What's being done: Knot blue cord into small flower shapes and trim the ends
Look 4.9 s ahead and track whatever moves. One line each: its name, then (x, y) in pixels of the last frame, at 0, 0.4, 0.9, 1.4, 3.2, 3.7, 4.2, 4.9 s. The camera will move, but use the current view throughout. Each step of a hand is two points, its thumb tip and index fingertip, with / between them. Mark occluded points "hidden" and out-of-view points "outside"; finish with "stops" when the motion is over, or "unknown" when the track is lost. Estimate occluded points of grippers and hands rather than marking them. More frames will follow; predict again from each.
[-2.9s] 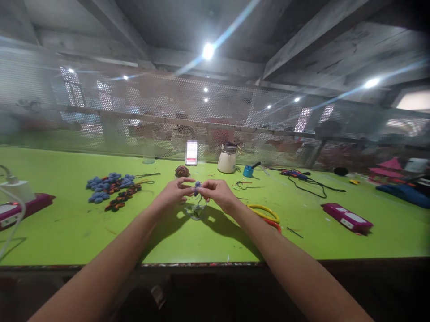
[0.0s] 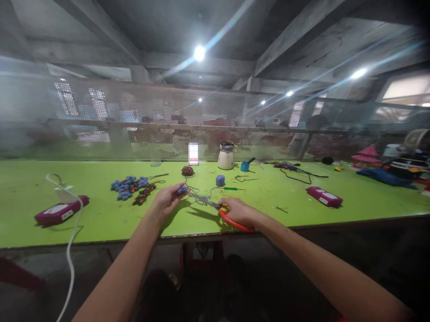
scissors with orange and yellow handles: (222, 209) (218, 208) (217, 206) (217, 206) (241, 196) stops
left hand: (181, 187)/(185, 182) (183, 188)/(187, 185) (185, 190)/(191, 188) (186, 191)/(190, 189) (179, 199)/(181, 183) (180, 199)/(182, 183) (181, 201)/(184, 183) (195, 194)/(196, 192)
right hand: (223, 218)/(217, 208) (210, 217)/(215, 205) (207, 212)/(212, 206) (207, 212)/(212, 207) unknown

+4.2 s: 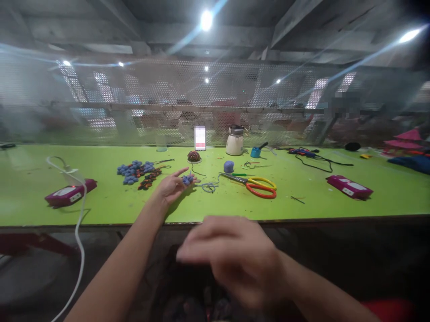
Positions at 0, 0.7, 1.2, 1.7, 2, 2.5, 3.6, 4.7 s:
small blue yarn flower: (187, 180) (195, 176) (198, 176) (197, 180) (196, 177) (196, 181) (199, 172) (200, 175)
left hand: (186, 187)/(189, 168) (200, 180)/(201, 178) (193, 173)/(195, 173) (197, 183)/(194, 179) (197, 179)/(193, 176) (197, 179)/(194, 183) (201, 172)/(198, 172) (202, 180)/(202, 170)
right hand: (206, 200)/(199, 196) (198, 180)/(198, 180) (199, 174)/(203, 178) (198, 179)/(203, 183) (199, 172)/(199, 180) (197, 184)/(201, 185) (201, 178)/(201, 176) (201, 174)/(204, 179)

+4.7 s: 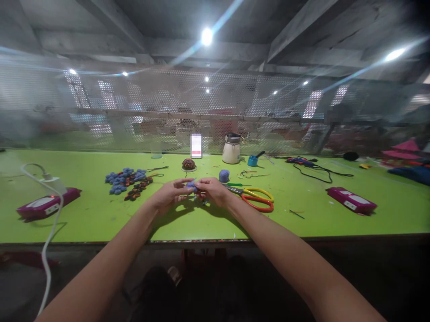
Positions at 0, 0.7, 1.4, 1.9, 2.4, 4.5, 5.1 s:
small blue yarn flower: (192, 186) (190, 189) (189, 189) (188, 188) (188, 188) (167, 185) hidden
left hand: (193, 191)/(194, 180) (188, 189)/(192, 180) (187, 190)/(190, 183) (186, 188)/(190, 181) (190, 195)/(194, 184) (169, 183)/(169, 181) (191, 189)/(190, 188)
right hand: (193, 184)/(196, 190) (193, 186)/(196, 189) (194, 187)/(195, 192) (191, 190)/(195, 194) (191, 191)/(193, 191) (205, 183)/(204, 187) (209, 178)/(209, 184)

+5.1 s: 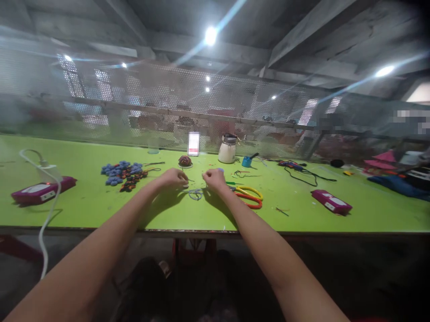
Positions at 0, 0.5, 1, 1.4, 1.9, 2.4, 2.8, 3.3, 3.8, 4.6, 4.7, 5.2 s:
blue yarn strand: (196, 192) (197, 189) (199, 184) (195, 183) (193, 184) (192, 181) (191, 176) (189, 185) (190, 185) (189, 167) (187, 162) (188, 160)
left hand: (186, 184)/(185, 183) (188, 176)/(185, 180) (193, 185)/(194, 184) (196, 176)/(198, 179) (198, 169)/(196, 183) (190, 169)/(190, 175) (186, 170)/(185, 170) (195, 177)/(194, 182) (182, 164)/(185, 168) (170, 140)/(173, 141) (167, 135)/(169, 135) (166, 133)/(169, 133)
right hand: (204, 175)/(204, 181) (208, 169)/(206, 172) (201, 170)/(199, 171) (192, 175)/(192, 179) (190, 175)/(186, 179) (195, 173)/(197, 177) (198, 175)/(199, 177) (193, 174)/(195, 177) (205, 164)/(207, 168) (232, 192)/(233, 191) (234, 192)/(234, 191) (234, 184)/(228, 181)

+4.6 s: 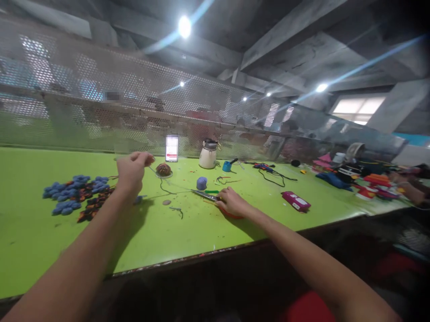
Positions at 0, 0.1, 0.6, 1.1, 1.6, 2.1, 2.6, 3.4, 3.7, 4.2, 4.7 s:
green-handled crochet hook: (212, 192) (212, 192) (210, 188) (223, 171) (202, 172) (205, 176) (194, 188) (199, 178) (202, 179) (212, 173) (202, 180)
blue yarn strand: (172, 183) (170, 178) (170, 174) (175, 180) (181, 184) (187, 179) (185, 190) (184, 189) (188, 184) (194, 185) (188, 190)
left hand: (148, 154)/(151, 155) (143, 148)/(147, 148) (142, 143)/(146, 144) (174, 163)/(172, 168) (191, 174)/(189, 181) (186, 175)/(184, 180) (185, 177)/(185, 180) (182, 179)/(186, 177) (188, 182)/(191, 181) (193, 187)/(191, 193) (188, 180)/(190, 170)
right hand: (217, 203)/(217, 201) (220, 203)/(218, 201) (218, 193)/(211, 190) (221, 176)/(218, 178) (193, 181)/(192, 179) (193, 183)/(196, 185) (185, 189)/(186, 192) (199, 177)/(197, 183) (192, 182)/(192, 182) (202, 176)/(202, 179) (191, 184)/(194, 188)

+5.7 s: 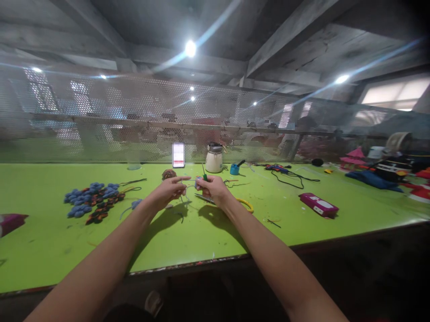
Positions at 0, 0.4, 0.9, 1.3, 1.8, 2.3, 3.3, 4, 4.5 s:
green-handled crochet hook: (205, 177) (204, 178) (207, 175) (221, 171) (222, 170) (213, 173) (202, 178) (196, 185) (204, 181)
blue yarn strand: (190, 187) (188, 182) (194, 183) (192, 165) (191, 171) (189, 177) (188, 182) (183, 185) (188, 185)
left hand: (189, 186)/(191, 183) (184, 178)/(183, 184) (193, 177)/(198, 182) (164, 157)/(170, 163) (177, 174)/(172, 183) (181, 180)/(178, 183) (190, 180)/(191, 168) (192, 185)/(188, 171) (192, 190)/(194, 173)
right hand: (195, 180)/(198, 184) (194, 182)/(197, 185) (199, 175)/(200, 180) (212, 171)/(217, 174) (211, 170)/(216, 174) (203, 176)/(208, 180) (192, 182)/(197, 186) (188, 189)/(191, 191) (198, 183)/(196, 184)

